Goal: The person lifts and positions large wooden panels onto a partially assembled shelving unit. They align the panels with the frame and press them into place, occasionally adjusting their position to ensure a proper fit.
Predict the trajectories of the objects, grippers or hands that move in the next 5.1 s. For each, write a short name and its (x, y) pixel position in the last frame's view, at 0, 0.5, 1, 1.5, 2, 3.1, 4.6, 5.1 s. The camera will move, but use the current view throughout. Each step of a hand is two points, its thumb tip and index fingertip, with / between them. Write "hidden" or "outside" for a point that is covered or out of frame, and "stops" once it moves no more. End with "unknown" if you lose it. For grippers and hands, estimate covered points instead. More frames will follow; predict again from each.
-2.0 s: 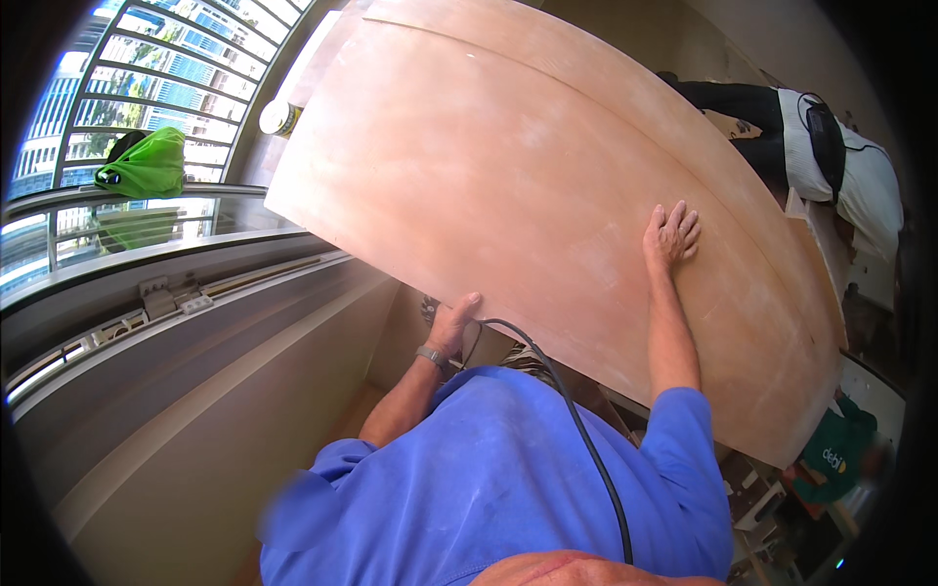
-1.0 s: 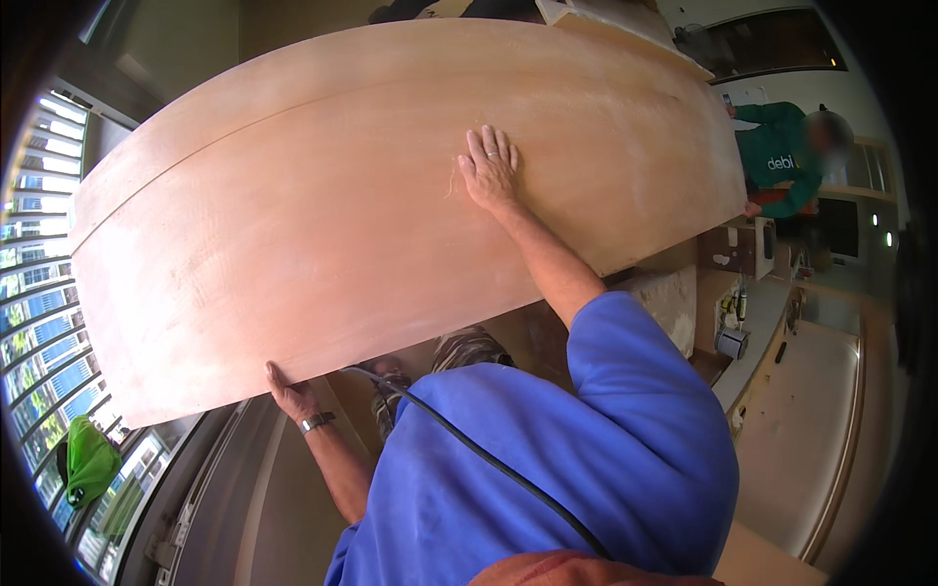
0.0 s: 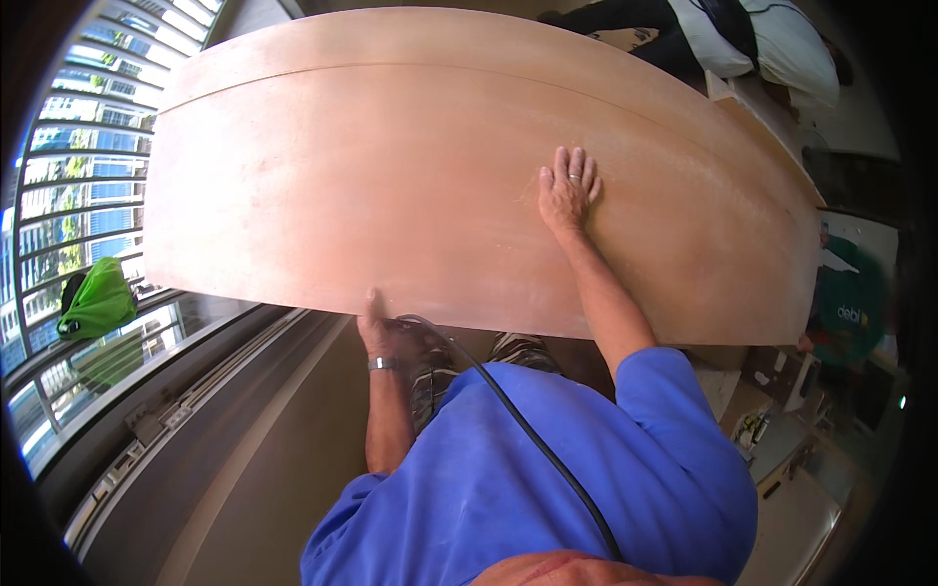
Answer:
wide plywood panel: (462, 190) (506, 199) (518, 204) (545, 212) (540, 216) (541, 217) (578, 224) (571, 227)
left hand: (371, 292)/(375, 284) (343, 289)/(354, 278) (380, 298)/(391, 290) (377, 301)/(387, 293) (362, 304)/(372, 295) (383, 319)/(400, 305) (403, 296)/(407, 287) (388, 291)/(391, 283)

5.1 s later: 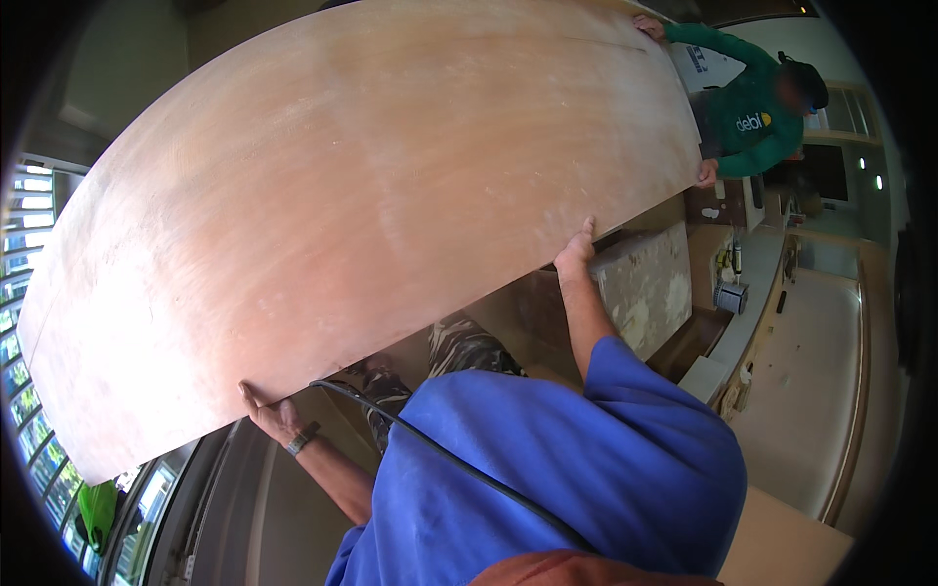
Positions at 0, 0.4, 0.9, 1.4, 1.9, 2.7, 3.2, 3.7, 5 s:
wide plywood panel: (363, 217) (373, 212) (376, 204) (285, 225) (269, 219) (266, 227) (261, 229) (332, 196) (338, 211)
left hand: (242, 387)/(245, 375) (237, 387)/(240, 374) (236, 389)/(242, 377) (244, 370)/(244, 359) (235, 367)/(237, 356) (224, 370)/(227, 358) (216, 371)/(219, 359) (209, 378)/(216, 361) (217, 346)/(225, 338)
right hand: (592, 217)/(572, 222) (590, 217)/(570, 224) (588, 215)/(572, 220) (594, 211)/(576, 203) (592, 210)/(577, 204) (585, 203)/(568, 196) (573, 206)/(556, 200) (554, 209)/(536, 201) (582, 224)/(566, 215)

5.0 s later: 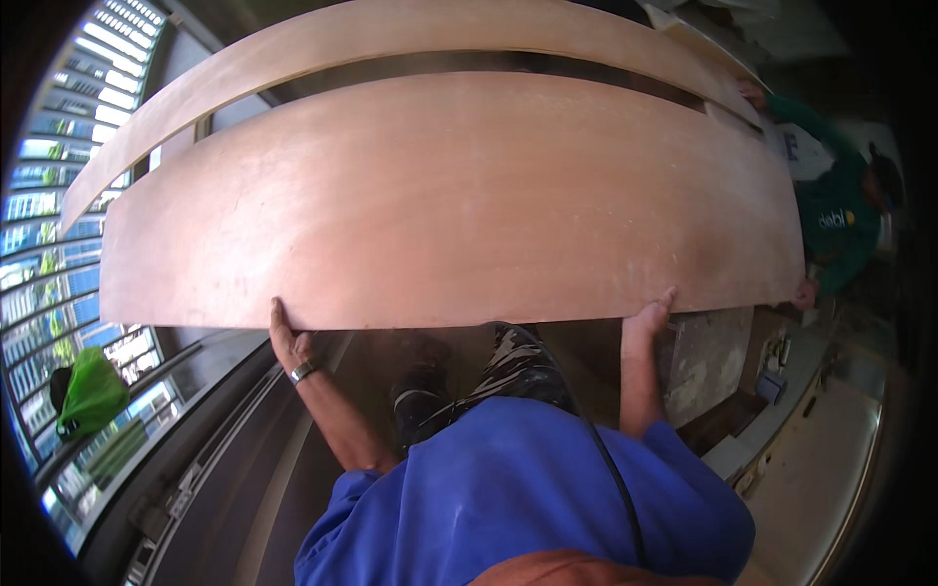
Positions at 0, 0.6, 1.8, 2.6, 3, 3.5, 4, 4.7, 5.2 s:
wide plywood panel: (454, 205) (400, 228) (439, 217) (593, 205) (644, 207) (526, 207) (578, 206) (623, 209) (614, 207)
left hand: (277, 298)/(287, 292) (292, 300)/(299, 295) (278, 286)/(284, 281) (409, 332)/(397, 294) (548, 357)/(552, 317) unknown
right hand: (675, 289)/(661, 276) (679, 287)/(671, 272) (690, 268)/(679, 258) (662, 278)/(659, 270) (659, 274)/(655, 265) (662, 268)/(650, 258) (660, 267)/(650, 257) (653, 269)/(644, 258) (654, 272)/(645, 262)

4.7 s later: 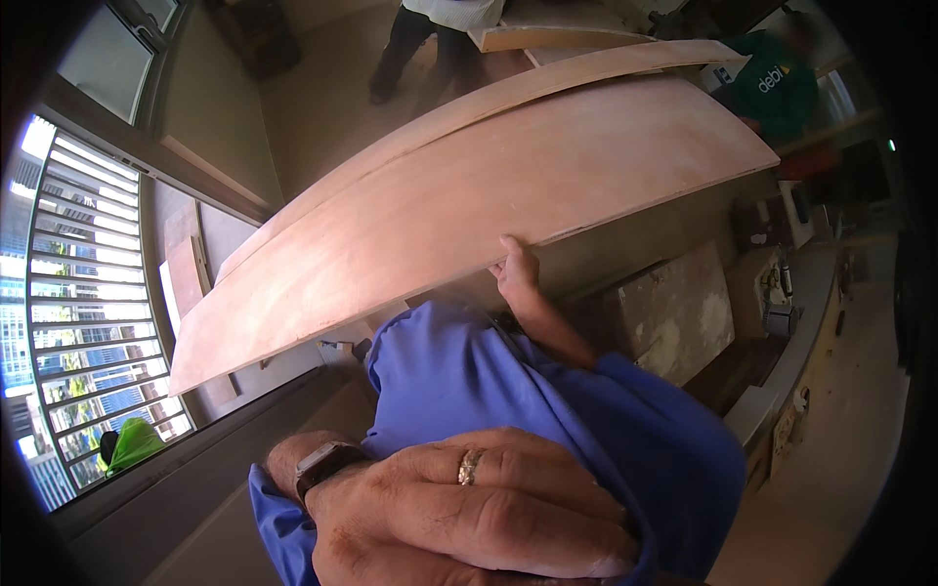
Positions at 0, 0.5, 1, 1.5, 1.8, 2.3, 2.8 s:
left hand: outside outside/(573, 567) (433, 518)/(530, 521) (461, 568)/(530, 541) (443, 534)/(495, 512) (467, 569)/(515, 546) (414, 544)/(462, 534)

